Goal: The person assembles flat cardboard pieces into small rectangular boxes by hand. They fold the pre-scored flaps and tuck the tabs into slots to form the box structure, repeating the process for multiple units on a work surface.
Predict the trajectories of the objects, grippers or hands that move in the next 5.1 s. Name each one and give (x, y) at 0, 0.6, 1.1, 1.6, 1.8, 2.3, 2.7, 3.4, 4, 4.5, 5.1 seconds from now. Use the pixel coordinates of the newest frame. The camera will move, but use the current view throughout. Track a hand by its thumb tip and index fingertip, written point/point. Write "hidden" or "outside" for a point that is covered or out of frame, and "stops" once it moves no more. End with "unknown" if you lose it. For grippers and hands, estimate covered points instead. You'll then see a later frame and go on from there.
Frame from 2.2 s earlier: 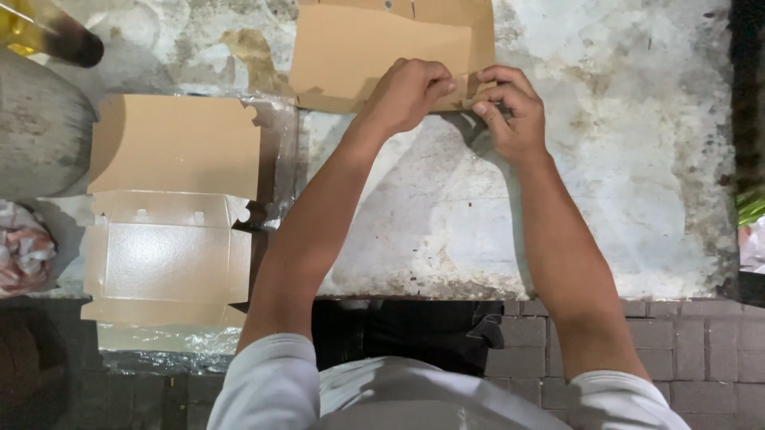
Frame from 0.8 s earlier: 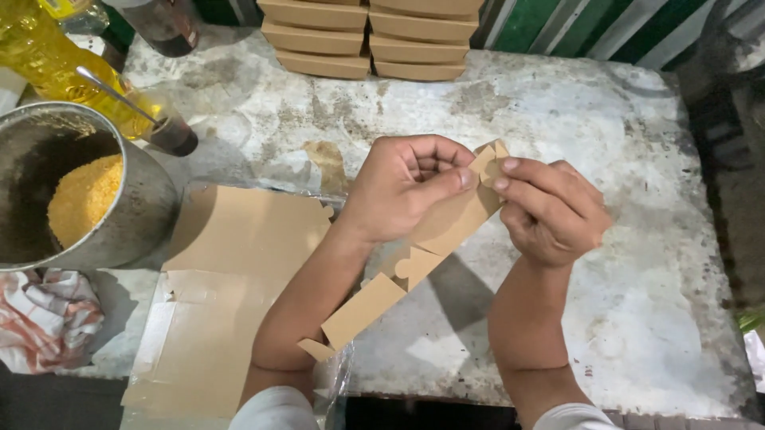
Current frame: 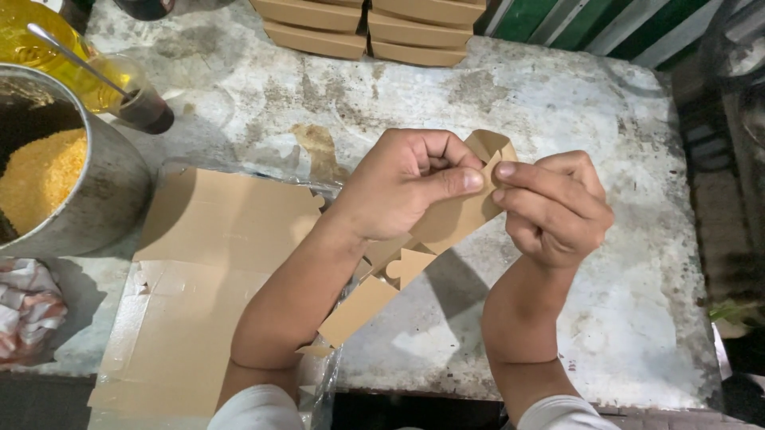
brown cardboard box blank: (427, 239) (429, 235) (426, 234) (428, 251) (430, 239) (462, 118) (462, 107) (477, 127) (474, 115) (468, 125) (454, 137)
left hand: (483, 176)/(483, 179) (479, 167)/(480, 169) (472, 164)/(472, 157) (458, 140)/(462, 151) (485, 181)/(469, 134) (503, 177)/(501, 152) (503, 171)/(499, 148) (496, 180)/(496, 148) (492, 174)/(485, 162) (489, 177)/(478, 176) (481, 161)/(467, 124)
right hand: (516, 179)/(493, 203) (509, 169)/(487, 187) (514, 165)/(487, 179) (503, 186)/(484, 204) (515, 187)/(495, 183) (526, 179)/(553, 152) (526, 160)/(550, 149) (519, 162)/(550, 163) (504, 175)/(537, 168) (510, 172)/(526, 173) (489, 179)/(492, 165)

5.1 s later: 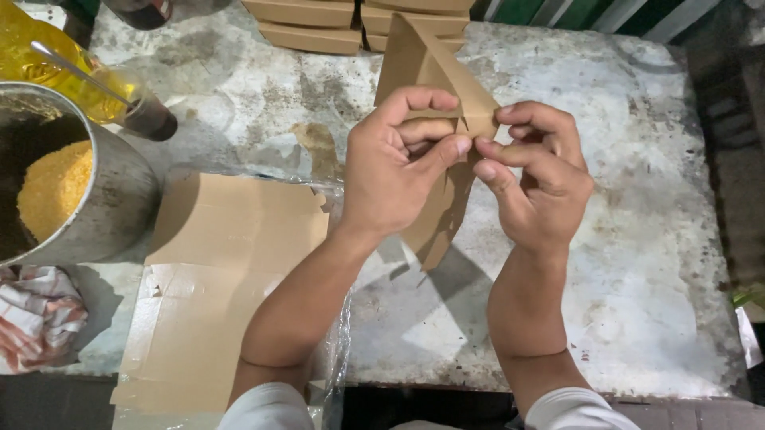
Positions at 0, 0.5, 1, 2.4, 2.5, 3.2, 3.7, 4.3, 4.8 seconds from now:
brown cardboard box blank: (442, 119) (462, 85) (452, 96) (450, 91) (444, 88) (440, 93) (463, 94) (437, 90) (431, 91)
left hand: (470, 141)/(454, 105) (480, 150)/(492, 132) (475, 161)/(467, 126) (478, 157)/(477, 163) (474, 158)/(459, 184) (483, 156)/(462, 171) (469, 153)/(475, 122) (458, 158)/(441, 178) (458, 154)/(446, 161)
right hand: (480, 159)/(482, 146) (485, 150)/(511, 141) (525, 136)/(555, 142) (517, 142)/(529, 143) (517, 142)/(528, 143) (496, 146)/(514, 146) (474, 159)/(506, 170) (491, 145)/(497, 156) (474, 146)/(482, 155)

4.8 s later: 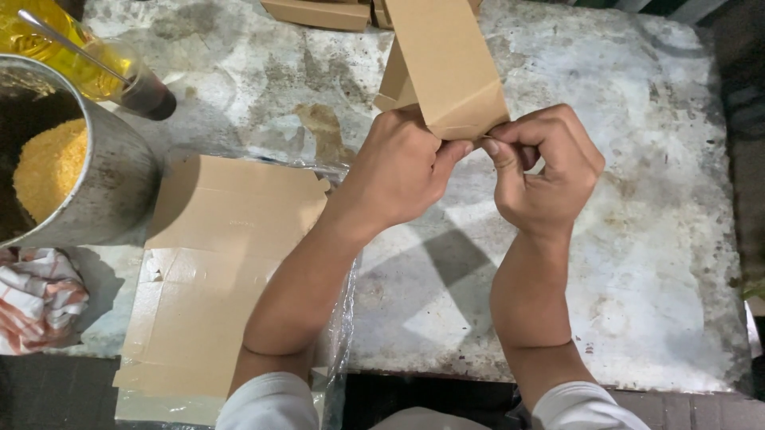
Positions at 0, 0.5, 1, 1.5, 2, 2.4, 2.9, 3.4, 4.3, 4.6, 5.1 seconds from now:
brown cardboard box blank: (442, 66) (425, 65) (445, 62) (523, 93) (423, 50) (561, 88) (546, 94) (545, 90) (533, 88) stops
left hand: (469, 135)/(456, 143) (471, 108)/(466, 92) (501, 134)/(505, 126) (401, 66)/outside (365, 78)/outside (464, 134)/(509, 85) (496, 169)/(512, 141) (497, 183)/(511, 147) (480, 124)/(459, 126) stops
right hand: (487, 127)/(494, 137) (499, 135)/(511, 85) (502, 127)/(553, 74) (604, 102)/(645, 39) (572, 115)/(573, 140) (577, 105)/(569, 95) (579, 120)/(590, 122) (580, 115)/(577, 108) (530, 132)/(539, 101) (526, 135)/(534, 108) (522, 135)/(530, 112)

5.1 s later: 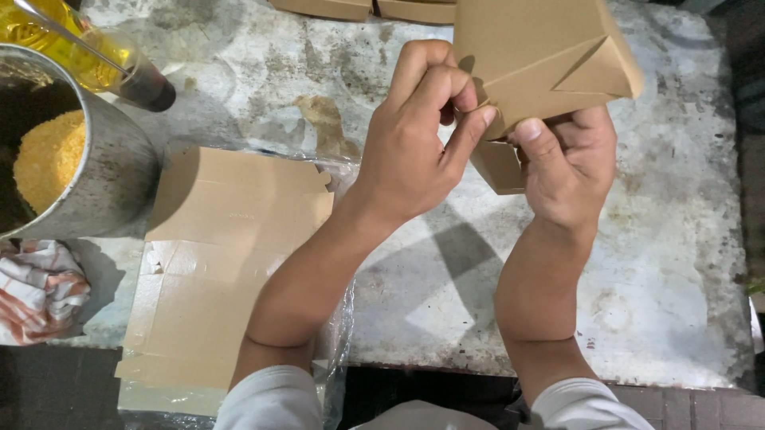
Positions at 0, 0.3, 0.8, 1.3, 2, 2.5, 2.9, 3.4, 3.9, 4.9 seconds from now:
brown cardboard box blank: (535, 69) (534, 67) (536, 66) (538, 66) (553, 70) (544, 75) (558, 85) (577, 61) (508, 46) (553, 71)
left hand: (484, 105)/(463, 110) (485, 104)/(464, 108) (486, 100)/(463, 110) (484, 99)/(464, 109) (503, 118)/(491, 126) (515, 128)/(502, 126) (521, 123)/(521, 65) (505, 132)/(526, 49) (512, 127)/(555, 97) (449, 91)/(375, 21)
right hand: (528, 122)/(536, 99) (529, 120)/(533, 98) (532, 123)/(534, 106) (513, 131)/(509, 117) (553, 122)/(550, 102) (555, 116)/(554, 117) (561, 122)/(571, 66) (550, 129)/(564, 71) (701, 111)/(668, 31) (640, 181)/(689, 52)

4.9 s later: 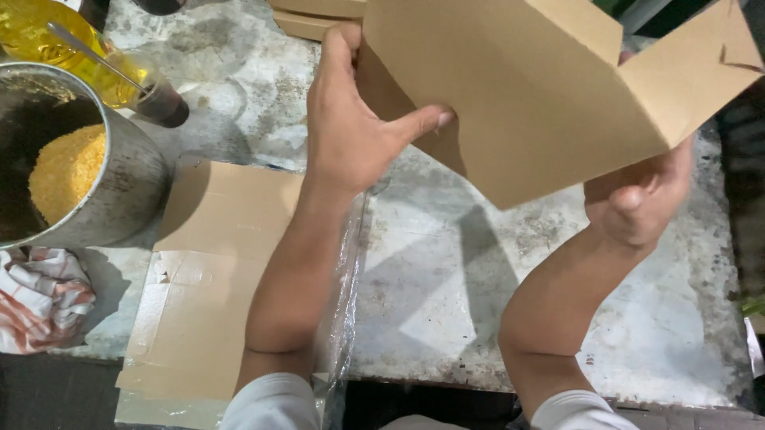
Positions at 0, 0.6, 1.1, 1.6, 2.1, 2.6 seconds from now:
brown cardboard box blank: (538, 96) (581, 101) (617, 160) (584, 134) (586, 151) (562, 149)
left hand: (444, 112)/(377, 50) (463, 110)/(439, 111) (511, 178)/(625, 206) (546, 274)/(608, 198) (551, 194)/(495, 169) (526, 192)/(499, 196)
right hand: (621, 196)/(659, 81) (537, 140)/(584, 103) (575, 119)/(617, 101) (539, 143)/(560, 127) (561, 159)/(572, 140) (571, 166)/(573, 145)

